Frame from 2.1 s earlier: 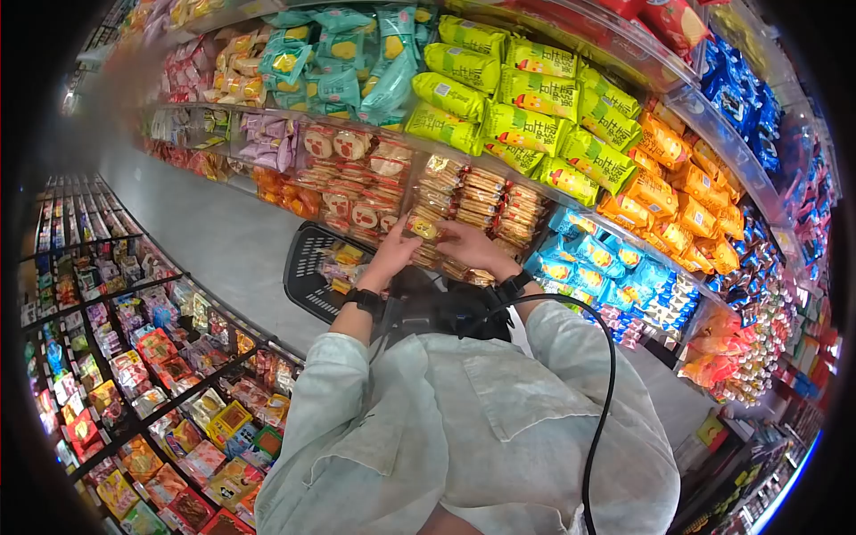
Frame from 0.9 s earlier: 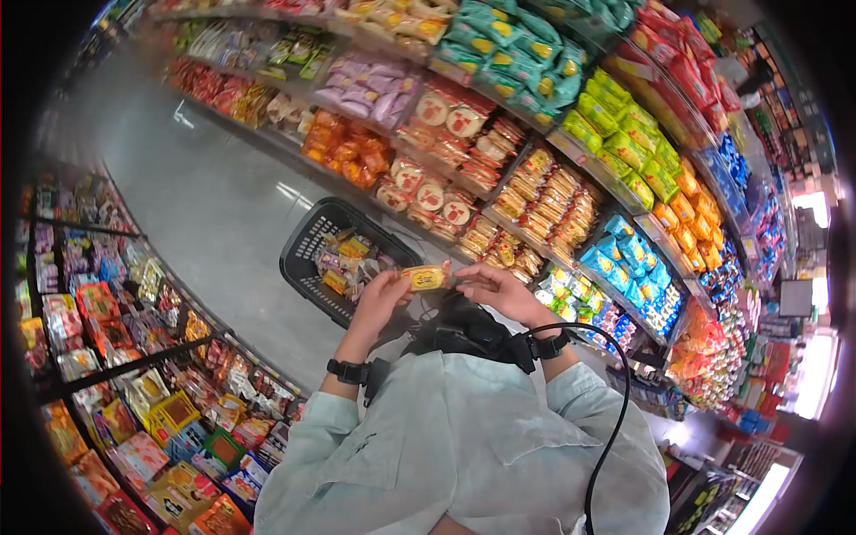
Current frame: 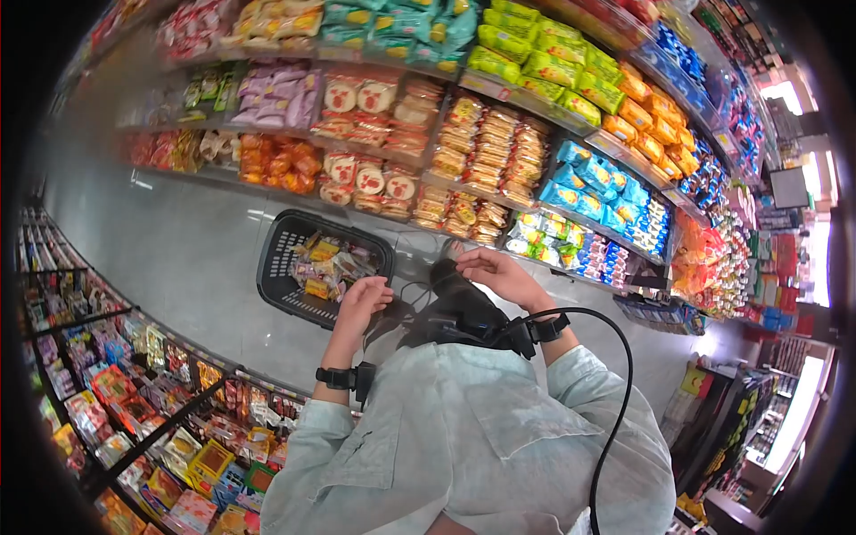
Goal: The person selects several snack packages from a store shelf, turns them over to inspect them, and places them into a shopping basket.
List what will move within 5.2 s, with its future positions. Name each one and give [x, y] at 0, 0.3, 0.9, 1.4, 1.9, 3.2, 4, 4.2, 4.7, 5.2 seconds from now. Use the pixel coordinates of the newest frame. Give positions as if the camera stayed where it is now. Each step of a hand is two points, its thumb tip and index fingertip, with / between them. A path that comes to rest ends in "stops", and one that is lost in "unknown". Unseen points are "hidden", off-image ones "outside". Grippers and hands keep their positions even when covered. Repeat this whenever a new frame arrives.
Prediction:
small yellow and red biscuit packet: hidden hidden [500, 163] [501, 165] [460, 205] hidden hidden hidden hidden hidden
small yellow and red biscuit packet: hidden hidden hidden hidden hidden hidden [468, 142] [463, 146] [470, 149] [442, 168]
left hand: [377, 284]/[385, 281] [438, 212]/[437, 214] [486, 161]/[463, 156] [488, 160]/[477, 162] [439, 209]/[435, 219] [340, 289]/[347, 290] [463, 158]/[451, 149] [461, 158]/[430, 145] [466, 156]/[446, 148] [439, 187]/[421, 165]
right hand: [468, 273]/[459, 261] [518, 213]/[511, 207] [515, 174]/[510, 158] [523, 175]/[514, 167] [493, 212]/[484, 202] [423, 260]/[432, 258] [490, 164]/[482, 156] [490, 161]/[478, 153] [495, 163]/[483, 155] [473, 186]/[466, 169]

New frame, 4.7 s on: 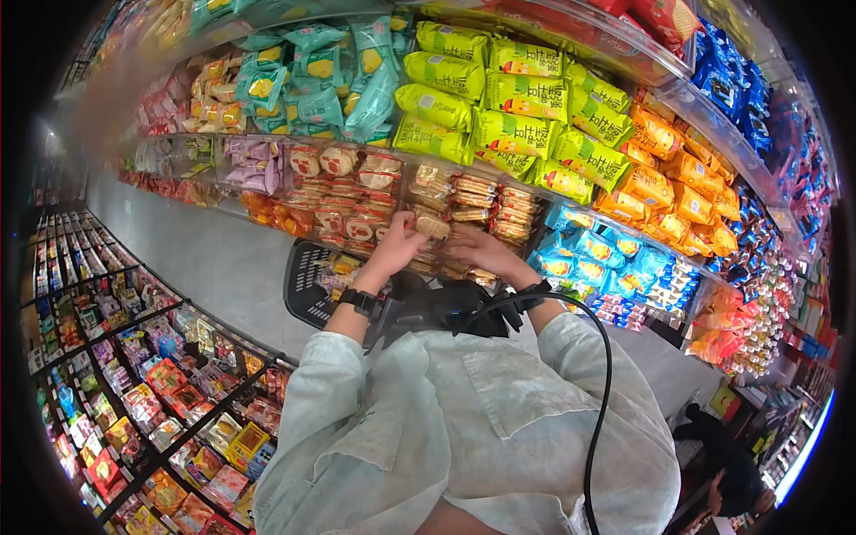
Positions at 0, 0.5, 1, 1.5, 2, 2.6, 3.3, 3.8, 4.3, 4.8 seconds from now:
small yellow and red biscuit packet: [432, 225] [386, 268] [298, 357] hidden hidden hidden hidden hidden hidden hidden
small yellow and red biscuit packet: hidden hidden hidden hidden hidden [471, 216] [470, 219] [416, 269] [328, 346] hidden
left hand: [426, 234]/[412, 217] [379, 294]/[369, 259] [298, 378]/[292, 355] [312, 373]/[318, 359] [368, 328]/[378, 318] [418, 258]/[420, 243] [450, 242]/[448, 217] [424, 306]/[431, 278] [327, 365]/[331, 350] [313, 377]/[314, 365]
right hand: [450, 251]/[450, 227] [414, 291]/[417, 261] [315, 369]/[311, 347] [338, 372]/[334, 361] [430, 342]/[427, 325] [476, 241]/[489, 209] [468, 248]/[481, 214] [420, 291]/[424, 257] [347, 355]/[339, 334] [331, 350]/[328, 339]

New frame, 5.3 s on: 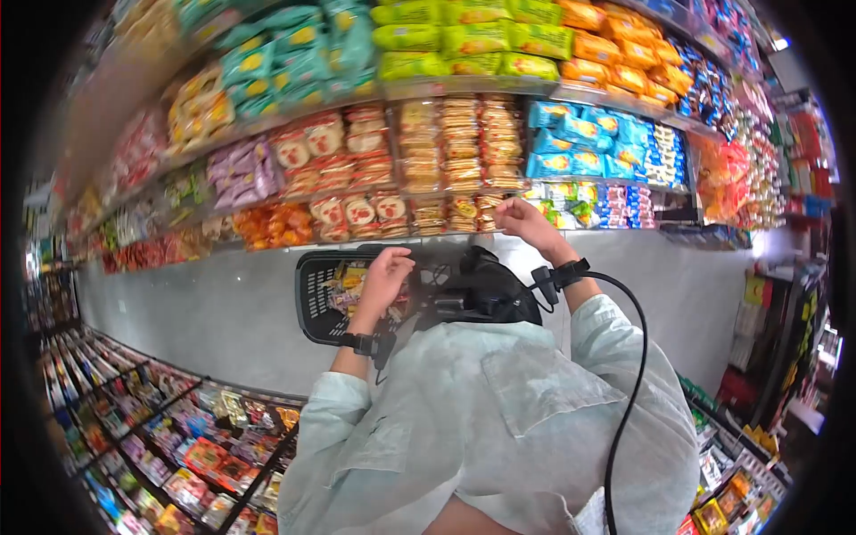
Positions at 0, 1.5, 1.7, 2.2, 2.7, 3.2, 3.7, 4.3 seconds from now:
small yellow and red biscuit packet: hidden [504, 185] [475, 222] [352, 329] hidden hidden hidden hidden
left hand: [407, 264]/[409, 255] [484, 192]/[478, 189] [455, 230]/[448, 220] [355, 344]/[345, 330] [352, 351]/[343, 338] [433, 242]/[430, 235] [470, 191]/[465, 177] [494, 184]/[490, 176]
right hand: [497, 219]/[497, 212] [514, 190]/[508, 169] [486, 224]/[481, 212] [366, 322]/[358, 303] [358, 325]/[353, 312] [502, 211]/[497, 205] [514, 190]/[508, 168] [524, 192]/[514, 171]

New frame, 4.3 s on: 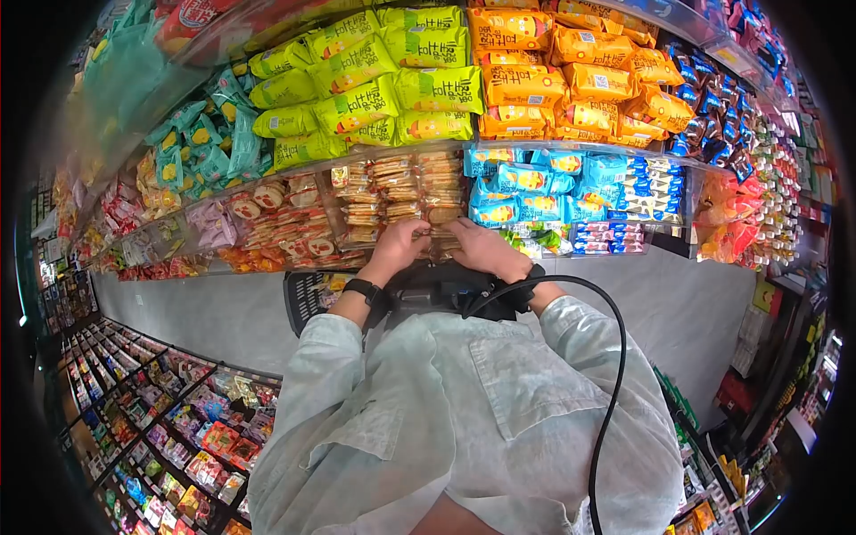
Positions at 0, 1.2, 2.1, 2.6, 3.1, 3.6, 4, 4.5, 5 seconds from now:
small yellow and red biscuit packet: [443, 229] [350, 333] hidden hidden hidden hidden hidden hidden hidden
small yellow and red biscuit packet: hidden hidden hidden hidden [403, 235] [401, 236] [397, 243] [344, 323] hidden
left hand: [427, 239]/[426, 227] [342, 336]/[341, 325] [321, 360]/[322, 354] [369, 274]/[365, 264] [390, 250]/[386, 234] [385, 245]/[383, 230] [377, 250]/[378, 242] [324, 338]/[331, 330] [303, 411]/[306, 403]
right hand: [456, 251]/[448, 226] [368, 332]/[364, 316] [356, 352]/[350, 343] [425, 266]/[419, 251] [428, 252]/[416, 232] [423, 246]/[417, 238] [418, 243]/[413, 227] [357, 327]/[351, 308] [310, 392]/[307, 383]

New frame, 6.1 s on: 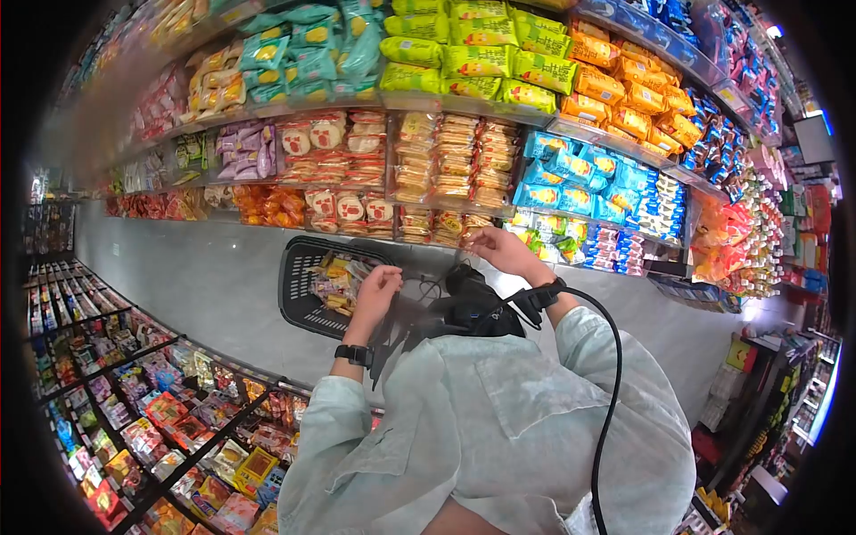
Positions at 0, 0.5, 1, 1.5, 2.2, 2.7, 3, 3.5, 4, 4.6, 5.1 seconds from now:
small yellow and red biscuit packet: hidden hidden [463, 162] [458, 154] [439, 243] [384, 311] [349, 368] hidden hidden hidden hidden
left hand: [397, 277]/[400, 273] [436, 217]/[434, 214] [449, 152]/[439, 143] [440, 153]/[432, 156] [414, 249]/[415, 253] [356, 322]/[362, 328] [324, 377]/[332, 381] [326, 396]/[333, 394] [370, 342]/[375, 342] [438, 269]/[441, 268] [479, 189]/[472, 170]
right hand: [476, 249]/[470, 243] [520, 237]/[516, 231] [557, 220]/[555, 212] [539, 200]/[537, 191] [459, 226]/[455, 225] [401, 299]/[399, 296] [359, 364]/[358, 355] [361, 384]/[367, 380] [438, 327]/[444, 333] [495, 255]/[493, 249] [491, 209]/[497, 173]

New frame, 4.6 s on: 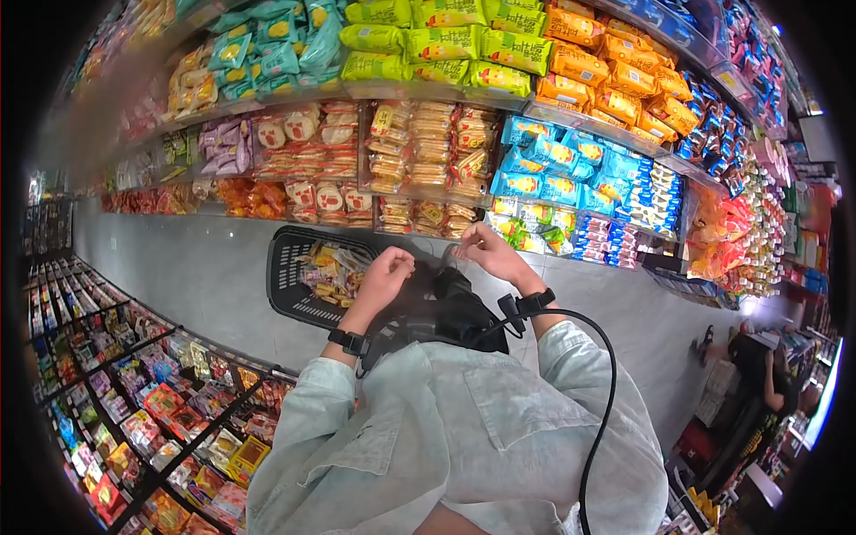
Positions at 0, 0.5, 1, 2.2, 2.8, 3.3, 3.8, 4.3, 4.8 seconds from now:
small yellow and red biscuit packet: [468, 166] [468, 158] [469, 165] [351, 317] hidden hidden hidden hidden hidden
left hand: [408, 262]/[411, 261] [452, 178]/[446, 158] [456, 185]/[460, 168] [338, 326]/[341, 316] [286, 387]/[286, 376] [310, 351]/[315, 345] [325, 260]/[327, 254] [375, 155]/[361, 137] [383, 150]/[375, 136]
right hand: [468, 248]/[467, 242] [465, 200]/[473, 161] [461, 199]/[470, 164] [367, 313]/[365, 297] [316, 376]/[310, 360] [365, 347]/[362, 333] [397, 206]/[396, 199] [390, 146]/[387, 127] [388, 139]/[384, 124]

